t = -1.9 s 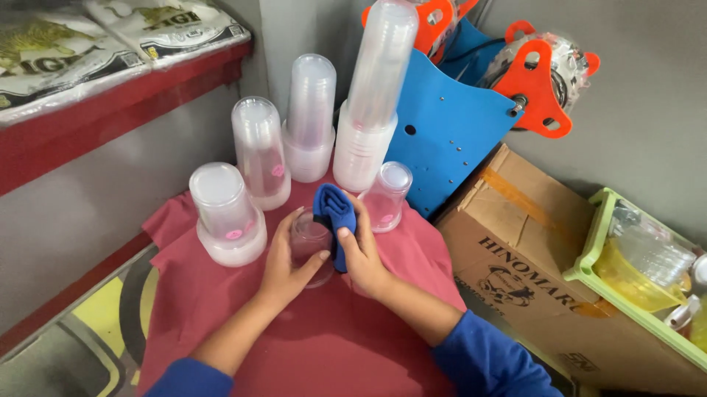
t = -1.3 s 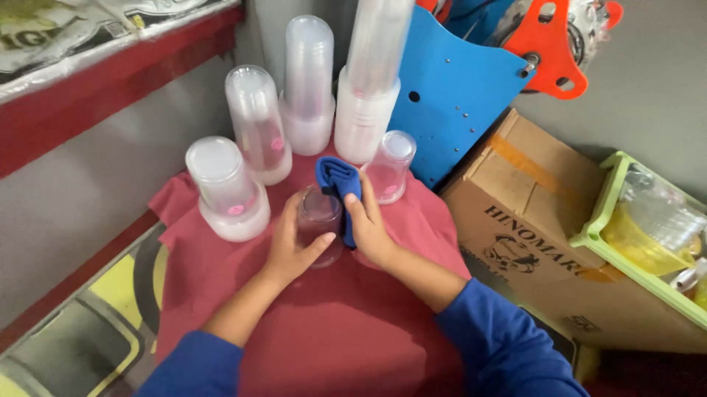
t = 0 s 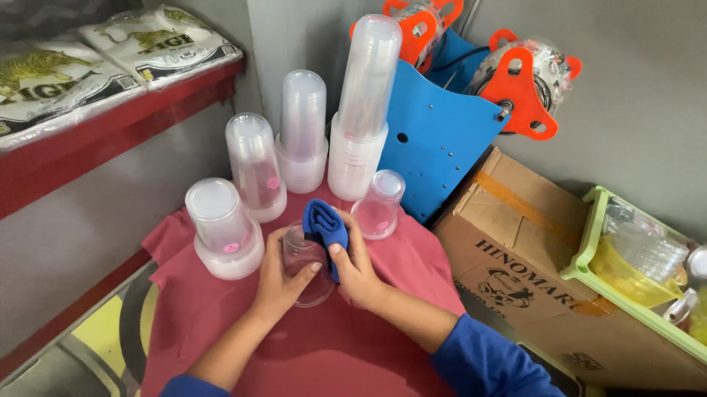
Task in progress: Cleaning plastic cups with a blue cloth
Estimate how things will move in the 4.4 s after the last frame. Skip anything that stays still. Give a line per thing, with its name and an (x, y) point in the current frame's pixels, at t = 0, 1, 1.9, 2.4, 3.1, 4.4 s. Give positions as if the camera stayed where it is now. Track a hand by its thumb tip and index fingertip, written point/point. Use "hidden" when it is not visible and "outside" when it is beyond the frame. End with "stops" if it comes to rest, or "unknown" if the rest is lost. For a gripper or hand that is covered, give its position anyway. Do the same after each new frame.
clear plastic cup: (306, 262) (307, 266) (312, 265) (321, 256) (318, 262) (306, 252)
folded blue cloth: (326, 228) (326, 230) (335, 226) (342, 217) (326, 225) (329, 230)
left hand: (320, 262)/(293, 227) (317, 265)/(296, 232) (325, 267)/(306, 233) (334, 263)/(314, 225) (334, 269)/(309, 231) (309, 263)/(286, 228)
right hand: (334, 241)/(332, 207) (336, 246)/(333, 213) (343, 237)/(341, 210) (349, 227)/(349, 198) (331, 233)/(322, 207) (340, 220)/(327, 236)

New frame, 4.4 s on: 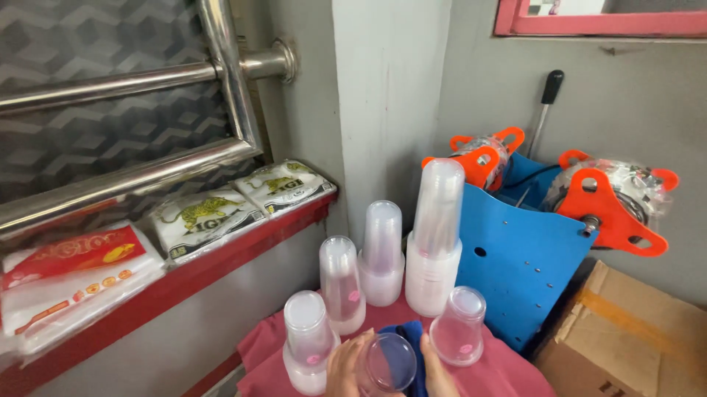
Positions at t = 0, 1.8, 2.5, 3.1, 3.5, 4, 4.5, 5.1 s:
clear plastic cup: (387, 366) (387, 352) (384, 355) (406, 371) (404, 374) (401, 373) (392, 361) (390, 364)
folded blue cloth: (411, 344) (423, 330) (417, 346) (433, 334) (432, 337) (430, 337) (428, 339) (424, 342)
left hand: (390, 379)/(369, 338) (404, 386)/(387, 329) outside/(373, 335) outside/(389, 345) outside/(391, 344) outside/(388, 346) outside/(377, 343) outside/(377, 340)
right hand: (422, 333)/(409, 350) (432, 348)/(430, 313) (422, 379)/(425, 329) (432, 345)/(431, 311) (434, 347)/(433, 312) (431, 350)/(432, 313) (436, 357)/(436, 321) (427, 362)/(430, 323)

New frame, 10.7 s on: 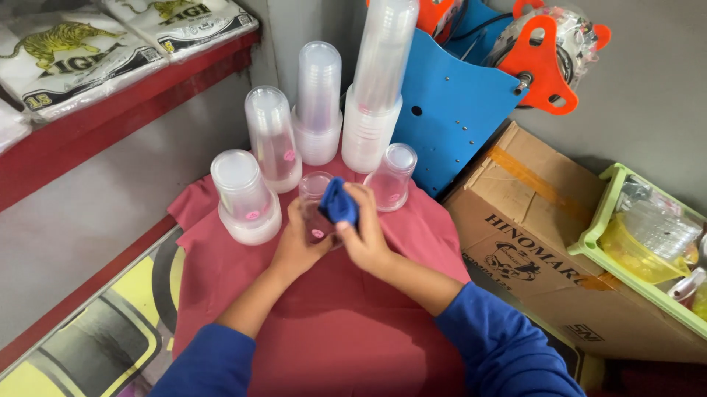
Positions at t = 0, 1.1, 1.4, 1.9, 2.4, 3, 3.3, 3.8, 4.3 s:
clear plastic cup: (317, 206) (328, 216) stops
folded blue cloth: (339, 204) (354, 204) (354, 200) (346, 199) (355, 200) stops
right hand: (342, 219)/(349, 184) (359, 193)/(356, 170) (353, 200)/(360, 169) (348, 209)/(346, 178) (357, 199)/(353, 172) (367, 194)/(367, 168) (362, 196)/(363, 172) stops

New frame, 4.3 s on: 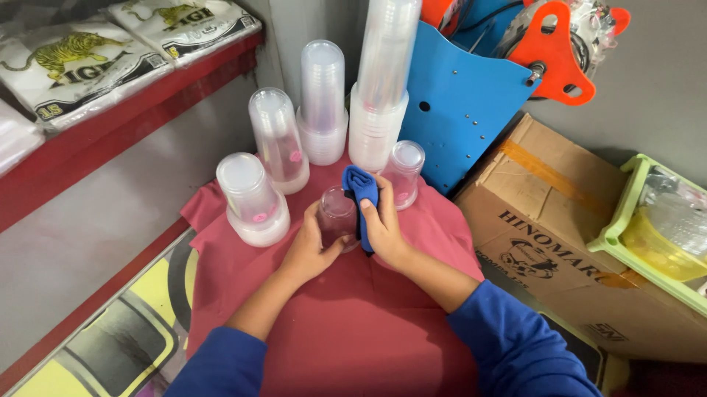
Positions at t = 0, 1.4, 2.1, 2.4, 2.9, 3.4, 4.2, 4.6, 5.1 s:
clear plastic cup: (338, 217) (337, 215) (331, 223) (323, 225) (335, 220) (334, 216) (331, 215) (324, 213) (325, 212)
folded blue cloth: (361, 195) (357, 194) (327, 192) (326, 201) (350, 187) (358, 194) (354, 195) (342, 206) (346, 202)
left hand: (350, 239)/(323, 197) (353, 240)/(324, 200) (353, 241)/(322, 201) (345, 234)/(317, 188) (349, 238)/(322, 189) (343, 231)/(317, 186) stops
right hand: (365, 197)/(366, 173) (360, 201)/(364, 174) (325, 206)/(324, 175) (323, 215)/(319, 181) (353, 197)/(351, 168) (360, 197)/(365, 169) (353, 209)/(361, 176) (338, 227)/(351, 192) (342, 222)/(357, 185)

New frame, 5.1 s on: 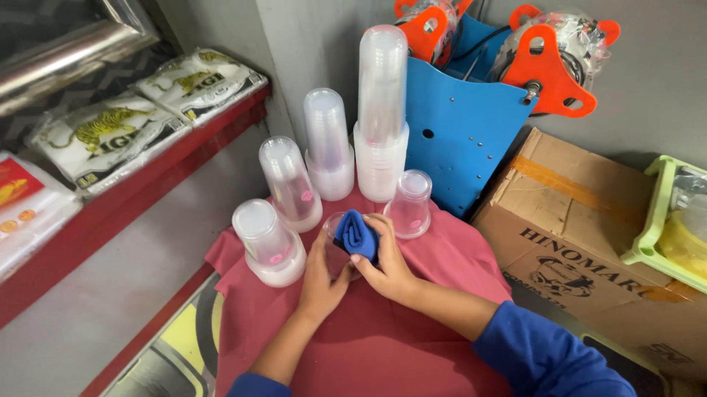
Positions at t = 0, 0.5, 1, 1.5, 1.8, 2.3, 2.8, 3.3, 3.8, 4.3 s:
folded blue cloth: (356, 236) (353, 239) (354, 236) (353, 237) (350, 236) (352, 234) (352, 235) (352, 238) (357, 227) (370, 220)
right hand: (354, 256)/(364, 218) (350, 259)/(360, 218) (351, 256)/(361, 219) (349, 257)/(359, 221) (349, 258)/(359, 220) (350, 257)/(360, 220) (350, 257)/(361, 220) (349, 262)/(357, 223) (357, 250)/(364, 212) (376, 230)/(378, 199)

